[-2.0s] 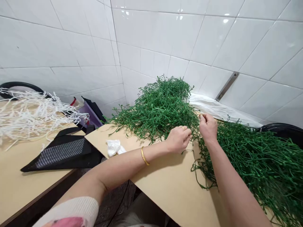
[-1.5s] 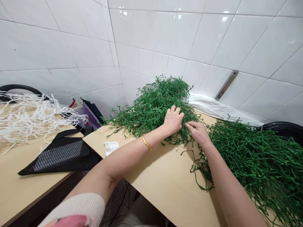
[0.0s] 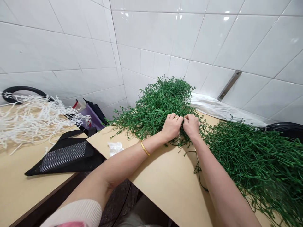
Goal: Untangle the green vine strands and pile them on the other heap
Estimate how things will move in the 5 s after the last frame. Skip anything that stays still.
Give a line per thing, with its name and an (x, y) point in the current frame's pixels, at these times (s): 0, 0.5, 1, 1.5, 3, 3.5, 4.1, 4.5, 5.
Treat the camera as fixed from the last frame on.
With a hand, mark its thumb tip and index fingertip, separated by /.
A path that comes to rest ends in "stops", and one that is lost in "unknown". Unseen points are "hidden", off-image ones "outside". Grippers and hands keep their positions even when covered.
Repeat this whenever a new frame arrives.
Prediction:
small bunch of green vine strands: hidden (194, 124) (194, 129) (193, 131) (190, 135) (187, 136) (188, 137) (192, 137) (189, 137)
left hand: (180, 124)/(180, 123) (184, 119)/(182, 110) (187, 118)/(189, 119) (190, 122)/(190, 119) (190, 123)/(187, 122) (191, 122)/(185, 123) (193, 131)/(190, 126) (192, 127)/(189, 124) (191, 126)/(188, 123)
right hand: (185, 119)/(183, 120) (194, 112)/(196, 117) (194, 120)/(195, 116) (196, 120)/(194, 122) (196, 123)/(197, 123) (195, 125)/(194, 122) (196, 122)/(197, 124) (200, 121)/(200, 125) (194, 129)/(189, 125)

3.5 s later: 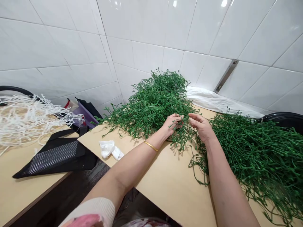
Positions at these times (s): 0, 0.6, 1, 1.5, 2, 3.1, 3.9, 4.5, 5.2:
small bunch of green vine strands: (182, 131) (182, 132) (187, 131) (184, 132) (186, 131) (185, 133) (194, 130) (198, 130) (200, 126)
left hand: (186, 117)/(180, 117) (187, 125)/(185, 120) (187, 121)/(183, 118) (185, 121)/(182, 118) (185, 121)/(183, 118) (189, 125)/(185, 121) (196, 132)/(191, 126) (194, 132)/(191, 127) (189, 126)/(189, 130)
right hand: (189, 119)/(189, 116) (190, 116)/(192, 118) (195, 115)/(195, 119) (188, 123)/(184, 119) (196, 118)/(197, 116) (187, 118)/(187, 115) (201, 117)/(200, 120) (207, 117)/(206, 116) (200, 114)/(201, 119)

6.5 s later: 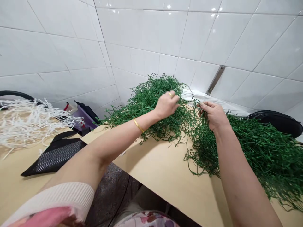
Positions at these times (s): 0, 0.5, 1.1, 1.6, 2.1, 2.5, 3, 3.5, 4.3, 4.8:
small bunch of green vine strands: (200, 123) (205, 127) (201, 139) (212, 139) (223, 144) (192, 160) (175, 175) (186, 142) (187, 140) (197, 142)
left hand: (179, 105)/(177, 102) (177, 118)/(176, 109) (182, 106)/(183, 110) (169, 102)/(168, 101) (169, 98)/(167, 93) (178, 130)/(177, 144) (185, 142)/(185, 141) (197, 112)/(197, 113) (187, 117)/(189, 120) (192, 124)/(188, 124)
right hand: (198, 103)/(199, 106) (203, 113)/(205, 118) (195, 127)/(197, 130) (204, 121)/(207, 128) (220, 124)/(221, 130) (194, 154)/(190, 153) (207, 163)/(202, 161) (199, 158)/(196, 151) (189, 140)/(190, 145) unknown

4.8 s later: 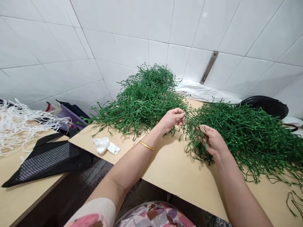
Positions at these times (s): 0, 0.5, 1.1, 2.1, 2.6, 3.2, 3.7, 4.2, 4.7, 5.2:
small bunch of green vine strands: (193, 132) (194, 133) (194, 134) (195, 141) (191, 133) (197, 134) (191, 138) (193, 139) (191, 141) (189, 141)
left hand: (188, 114)/(183, 115) (186, 110)/(183, 116) (190, 114)/(184, 122) (198, 127)/(197, 129) (192, 124)/(188, 126) (192, 127)/(189, 126) (189, 126)/(185, 127) (190, 128)/(186, 129) (191, 128)/(187, 130) (190, 130)/(187, 131)

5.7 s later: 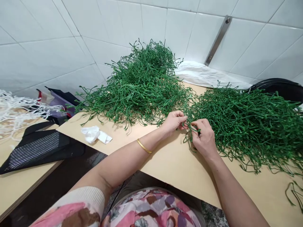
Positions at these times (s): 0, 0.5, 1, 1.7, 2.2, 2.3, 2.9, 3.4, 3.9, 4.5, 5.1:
left hand: (188, 118)/(185, 119) (193, 127)/(189, 122) (190, 121)/(189, 116) (190, 127)/(189, 121) (188, 128)/(189, 124) (188, 128)/(189, 125) (193, 128)/(193, 120) (192, 127)/(193, 117) (190, 119)/(187, 113) (191, 121)/(188, 117) (191, 119)/(191, 118)
right hand: (194, 129)/(190, 126) (198, 128)/(194, 125) (196, 127)/(192, 124) (195, 125)/(190, 127) (192, 129)/(188, 126) (193, 129)/(188, 127) (196, 124)/(192, 125) (196, 122)/(193, 129) (209, 127)/(201, 123) (196, 123)/(193, 123) (189, 124)/(189, 123)

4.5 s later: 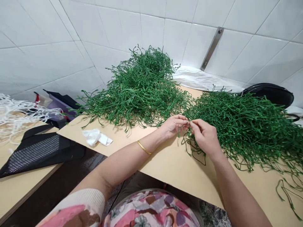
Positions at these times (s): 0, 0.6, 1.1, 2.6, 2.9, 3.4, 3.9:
small bunch of green vine strands: (187, 136) (186, 135) (187, 134) (184, 131) (189, 131) (188, 131) (197, 131)
left hand: (188, 123)/(186, 120) (189, 121)/(189, 120) (190, 122)/(188, 121) (187, 118)/(184, 120) (189, 118)/(186, 120) (191, 121)/(190, 123) (189, 116)/(188, 119)
right hand: (193, 125)/(190, 125) (186, 126)/(186, 126) (187, 125)/(188, 127) (181, 132)/(181, 138) (211, 122)/(209, 123) (191, 128)/(192, 115) (203, 122)/(199, 117)

